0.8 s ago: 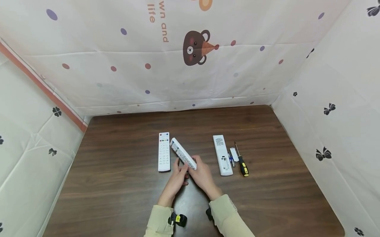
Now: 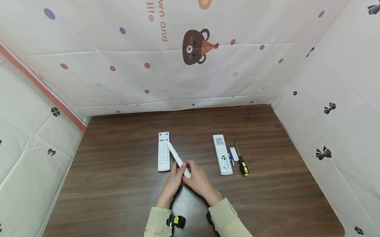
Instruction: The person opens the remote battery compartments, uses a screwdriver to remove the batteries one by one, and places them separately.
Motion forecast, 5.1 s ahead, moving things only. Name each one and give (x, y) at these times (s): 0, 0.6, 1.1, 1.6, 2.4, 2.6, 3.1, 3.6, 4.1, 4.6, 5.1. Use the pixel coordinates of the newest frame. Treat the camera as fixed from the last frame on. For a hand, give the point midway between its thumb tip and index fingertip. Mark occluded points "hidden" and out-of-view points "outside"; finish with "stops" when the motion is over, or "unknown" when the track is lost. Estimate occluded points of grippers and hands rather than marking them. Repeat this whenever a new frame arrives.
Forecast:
white battery cover: hidden hidden hidden hidden (187, 168) (187, 169) (193, 168) (200, 159) (204, 150) hidden hidden
right hand: (183, 171) (181, 174) (182, 175) (183, 175) (186, 168) (188, 168) (194, 165) (201, 156) (205, 149) stops

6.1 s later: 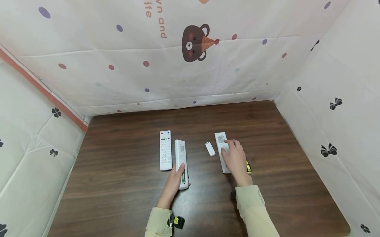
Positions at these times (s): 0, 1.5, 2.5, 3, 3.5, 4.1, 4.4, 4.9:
black and yellow screwdriver: (248, 165) (246, 157) (211, 168) (204, 171) (202, 171) stops
right hand: (226, 146) (249, 158) (212, 170) (205, 174) (202, 174) (200, 173) (200, 175) (200, 177)

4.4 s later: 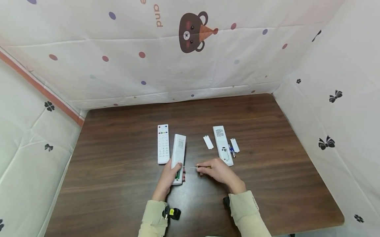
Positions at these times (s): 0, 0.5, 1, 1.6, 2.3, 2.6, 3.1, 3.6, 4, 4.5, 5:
white remote control: (178, 159) (179, 160) (178, 159) (177, 160) (176, 159) (176, 158) (175, 157) (175, 158) (176, 158) (180, 157) (194, 143)
black and yellow screwdriver: (198, 167) (198, 169) (200, 168) (199, 167) (200, 174) (199, 174) (199, 172) (201, 171) (202, 173) (216, 160) (234, 150)
left hand: (182, 162) (182, 163) (182, 162) (183, 164) (180, 163) (181, 163) (180, 162) (179, 161) (178, 161) (184, 160) (196, 147)
right hand: (198, 169) (198, 171) (200, 171) (199, 169) (201, 176) (199, 177) (199, 173) (201, 174) (203, 175) (216, 162) (234, 149)

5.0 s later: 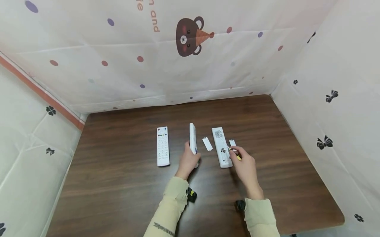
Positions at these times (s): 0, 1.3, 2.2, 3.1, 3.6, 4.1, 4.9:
white remote control: (193, 145) (203, 135) (199, 142) (202, 148) stops
black and yellow screwdriver: (232, 151) (234, 153) (238, 151) (245, 151) (242, 150) (241, 148) (241, 147)
left hand: (195, 149) (204, 138) (198, 144) (199, 146) stops
right hand: (232, 150) (235, 152) (240, 152) (248, 148) (244, 146) stops

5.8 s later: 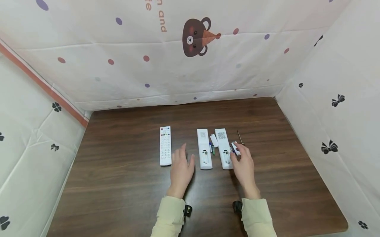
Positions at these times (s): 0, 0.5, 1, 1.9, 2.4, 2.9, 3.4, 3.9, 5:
white remote control: (166, 146) (165, 146) (167, 147) (175, 168) stops
white battery cover: hidden hidden hidden hidden hidden hidden hidden (182, 175) (192, 147)
left hand: (190, 150) (174, 152) (170, 156) (179, 174) stops
right hand: (235, 149) (228, 150) (224, 152) (195, 168) (178, 179) (179, 179) (179, 180) (179, 180) (191, 142)

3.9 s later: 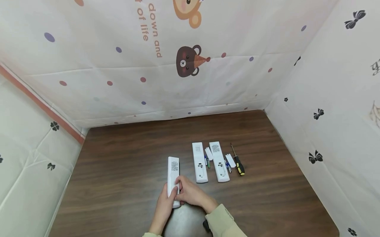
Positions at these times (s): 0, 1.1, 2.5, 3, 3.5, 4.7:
white battery cover: (178, 188) (187, 160) (187, 153) stops
left hand: (176, 187) (175, 185) (175, 185) (175, 185) (175, 185) (169, 183)
right hand: (175, 194) (186, 155) (187, 150) (211, 151) (235, 154) (242, 160)

